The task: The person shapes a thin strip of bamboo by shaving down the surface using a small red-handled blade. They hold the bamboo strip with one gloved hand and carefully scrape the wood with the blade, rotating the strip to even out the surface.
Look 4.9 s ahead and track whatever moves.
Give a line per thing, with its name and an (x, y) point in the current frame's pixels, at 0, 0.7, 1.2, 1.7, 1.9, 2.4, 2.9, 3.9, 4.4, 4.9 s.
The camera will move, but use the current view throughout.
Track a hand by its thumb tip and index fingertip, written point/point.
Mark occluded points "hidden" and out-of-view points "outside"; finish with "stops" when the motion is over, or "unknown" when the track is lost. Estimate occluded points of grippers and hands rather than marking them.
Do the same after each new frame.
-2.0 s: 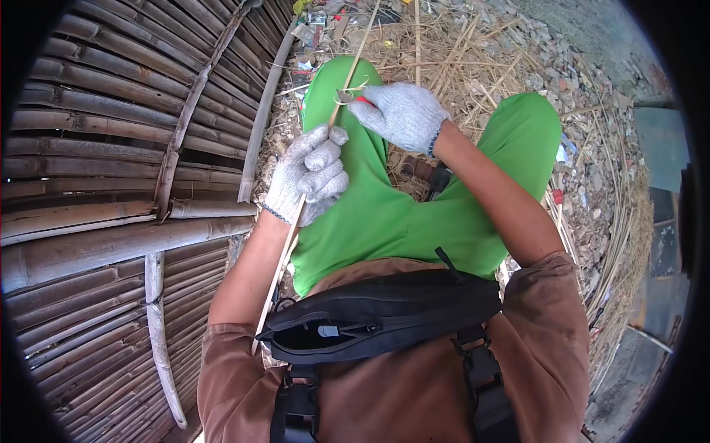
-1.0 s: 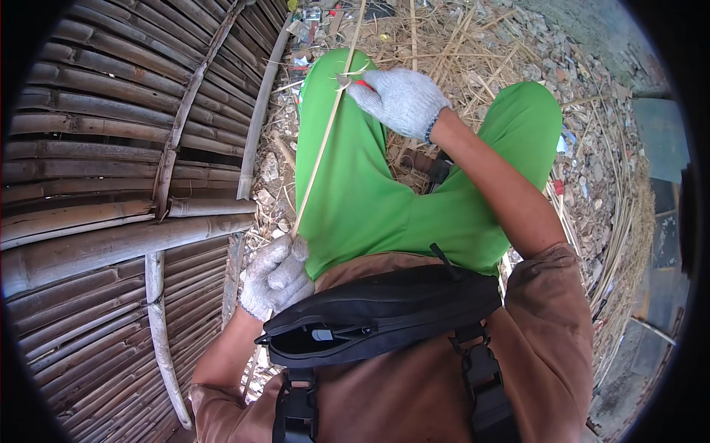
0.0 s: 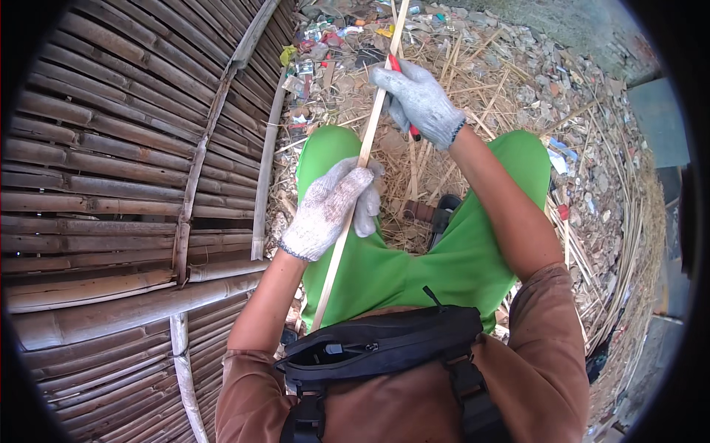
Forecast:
long thin bamboo strip: (365, 153) (361, 147) (313, 156) (358, 164) (357, 162) (362, 165) (356, 170) (353, 150) (346, 173) (323, 181)
small red-handled knife: (401, 83) (405, 100) (409, 106) (396, 117) (391, 115) (397, 114) (405, 102) (378, 137) (378, 133) (372, 136)
left hand: (366, 173)/(378, 177) (353, 182)/(354, 164) (309, 199)/(308, 184) (339, 212)/(346, 199) (336, 210)/(348, 210) (332, 238)/(342, 243) (316, 239)/(337, 238) (354, 161)/(362, 174) (341, 193)/(348, 208) (315, 186)/(334, 175)
right hand: (367, 75)/(376, 89) (376, 91)/(383, 107) (389, 91)/(391, 102) (370, 112)/(378, 124) (366, 113)/(376, 127) (368, 117)/(378, 123) (382, 99)/(387, 107) (371, 145)/(393, 143) (370, 140)/(394, 141) (364, 141)/(385, 145)

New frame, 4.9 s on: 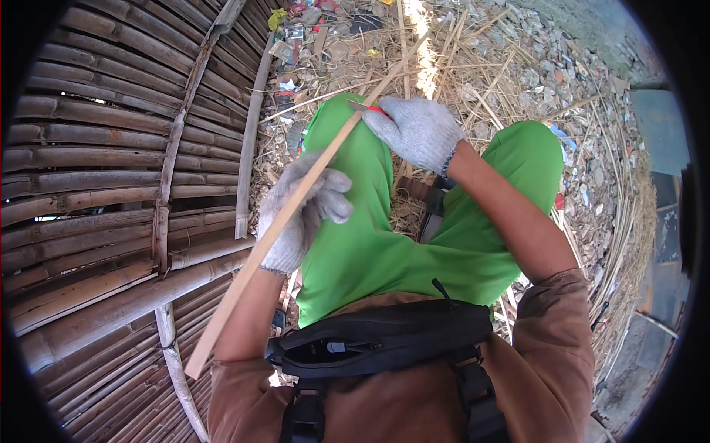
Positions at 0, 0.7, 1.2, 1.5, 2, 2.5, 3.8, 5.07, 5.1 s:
long thin bamboo strip: (322, 162) (340, 164) (330, 167) (331, 167) (334, 183) (327, 222) (306, 266) (282, 287) (276, 293)
small red-handled knife: (377, 111) (374, 116) (372, 115) (370, 117) (368, 121) (365, 120) (361, 123) (372, 107) (370, 107)
left hand: (313, 169)/(333, 155) (358, 206)/(340, 203) (359, 208)/(342, 198) (362, 208)/(345, 200) (351, 265)/(332, 252) (352, 312)/(325, 301) (283, 403)/(279, 378) (235, 431)/(255, 409) (228, 440)/(251, 416)
right hand: (368, 116)/(390, 121) (366, 125)/(389, 132) (364, 125)/(387, 133) (362, 123)/(386, 132) (357, 128)/(385, 135) (354, 127)/(384, 135) (349, 132)/(376, 133) (359, 115)/(383, 122) (358, 114)/(382, 122)

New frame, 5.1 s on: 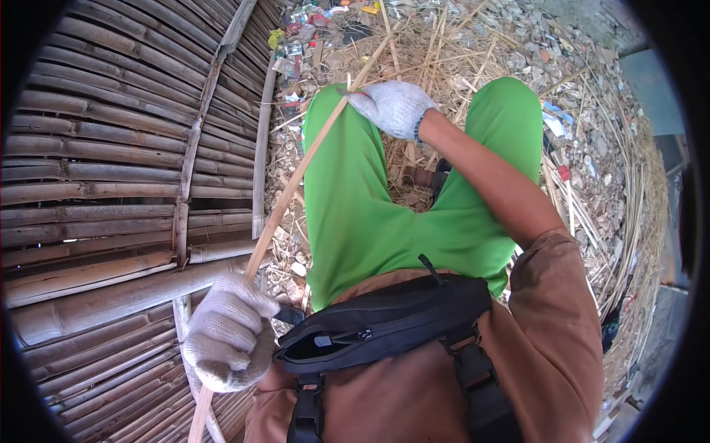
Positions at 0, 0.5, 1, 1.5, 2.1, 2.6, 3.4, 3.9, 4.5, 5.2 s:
long thin bamboo strip: (274, 219) (302, 179) (288, 206) (262, 215) (243, 183) (304, 142) (300, 156) (334, 143) (305, 134) (312, 144)
small red-handled knife: (358, 94) (360, 99) (360, 97) (364, 92) (369, 59) (355, 102) (364, 100) (359, 104) (357, 104) (357, 98)
left hand: (213, 372)/(245, 358) (288, 266)/(293, 261) (254, 347)/(270, 331) (161, 400)/(199, 398) (132, 307)/(167, 330) (229, 176)/(270, 197) (219, 196)/(261, 220) (345, 160)/(339, 138) (310, 145)/(323, 123) (296, 159)/(317, 140)
right hand: (348, 99)/(373, 107) (348, 103)/(373, 111) (350, 99)/(374, 109) (352, 99)/(374, 106) (360, 66)/(378, 70) (343, 107)/(372, 115) (353, 102)/(382, 118) (351, 108)/(369, 116) (351, 108)/(372, 116) (346, 101)/(376, 114)

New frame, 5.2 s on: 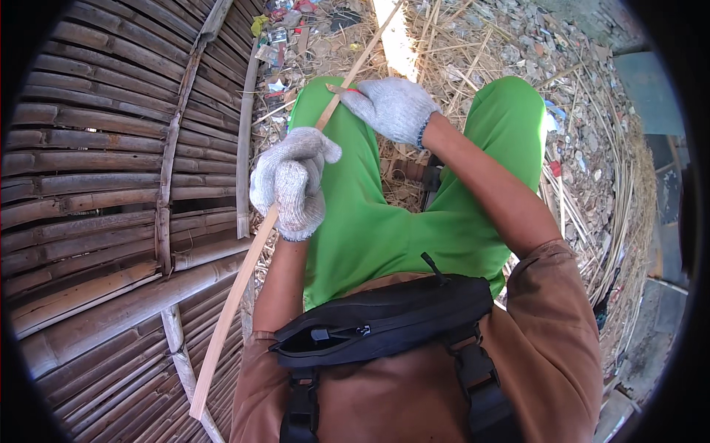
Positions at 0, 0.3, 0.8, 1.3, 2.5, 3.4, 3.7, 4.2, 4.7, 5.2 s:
long thin bamboo strip: (306, 150) (309, 145) (315, 139) (303, 161) (299, 168) (253, 223) (284, 191) (315, 148) stops
left hand: (289, 169)/(310, 143) (302, 154)/(313, 130) (317, 148)/(324, 125) (287, 189)/(313, 153) (251, 234)/(282, 185) (149, 368)/(185, 348) (267, 274)/(281, 229) (350, 163)/(353, 142) (348, 183)/(351, 161) (350, 176)/(355, 156)
right hand: (340, 96)/(371, 110) (342, 103)/(369, 111) (343, 102)/(368, 110) (342, 102)/(369, 110) (343, 102)/(369, 110) (345, 96)/(366, 107) (345, 96)/(366, 107) (339, 109)/(357, 114) (343, 104)/(363, 114) (346, 103)/(367, 113)

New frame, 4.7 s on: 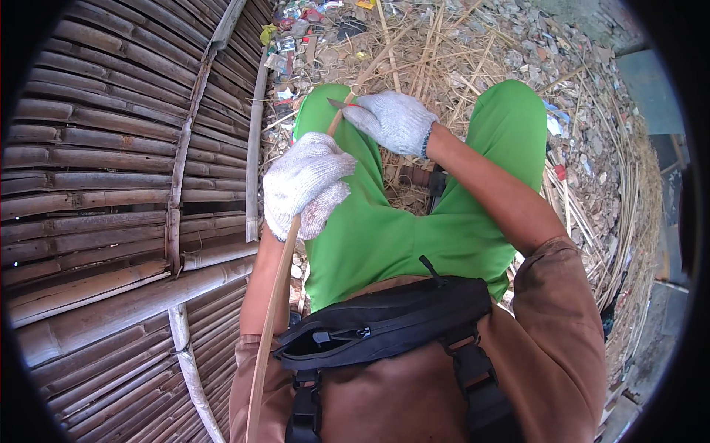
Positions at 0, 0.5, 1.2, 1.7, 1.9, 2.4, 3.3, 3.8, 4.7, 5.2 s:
long thin bamboo strip: (319, 158) (321, 154) (319, 159) (311, 175) (300, 197) (270, 239) (295, 145) (309, 144) (316, 154) (310, 163)
small red-handled knife: (352, 106) (355, 103) (353, 108) (352, 106) (352, 108) (354, 98) (350, 101) (341, 119) (362, 103) (351, 108)
left hand: (349, 184)/(351, 163) (351, 178)/(355, 158) (357, 193)/(360, 169) (349, 246)/(343, 213) (331, 267)/(329, 252) (287, 371)/(279, 364) (246, 191)/(263, 159) (280, 164)/(296, 137) (297, 164)/(308, 137) (282, 182)/(298, 151)
right hand: (345, 110)/(365, 120) (348, 110)/(369, 119) (347, 114)/(365, 120) (342, 110)/(371, 123) (342, 111)/(370, 122) (345, 102)/(366, 113) (342, 110)/(365, 118) (335, 125)/(363, 132) (348, 110)/(372, 118) (342, 118)/(366, 123)

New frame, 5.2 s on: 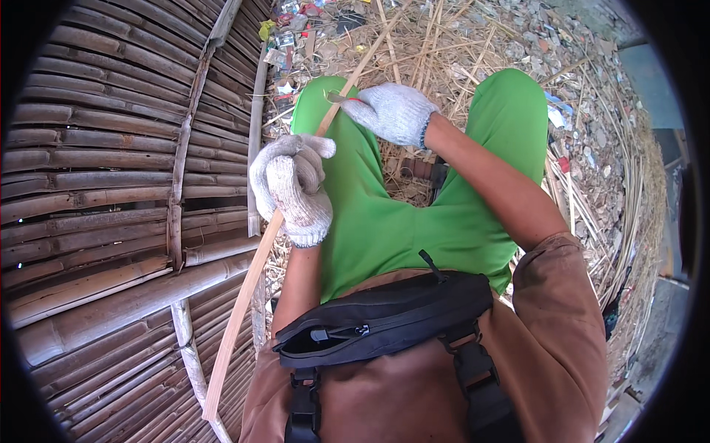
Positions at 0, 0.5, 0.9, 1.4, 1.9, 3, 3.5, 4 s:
long thin bamboo strip: (308, 153) (285, 188) (277, 206) (237, 216) (153, 185) (328, 124) (326, 123) (325, 111)
small red-handled knife: (353, 100) (356, 99) (354, 100) (377, 82) (338, 78) (381, 40) (382, 44) (355, 84)
left hand: (280, 172)/(296, 141) (213, 252)/(241, 219) (192, 302)/(223, 270) (114, 390)/(127, 390) (112, 321)/(125, 329) (315, 181)/(304, 155) (281, 140)/(324, 137) (319, 118)/(337, 126)
right hand: (343, 109)/(368, 115) (344, 106)/(370, 114) (343, 109)/(366, 115) (364, 83)/(377, 94) (322, 100)/(348, 75) (358, 42)/(372, 52) (358, 36)/(364, 49) (347, 90)/(369, 87)

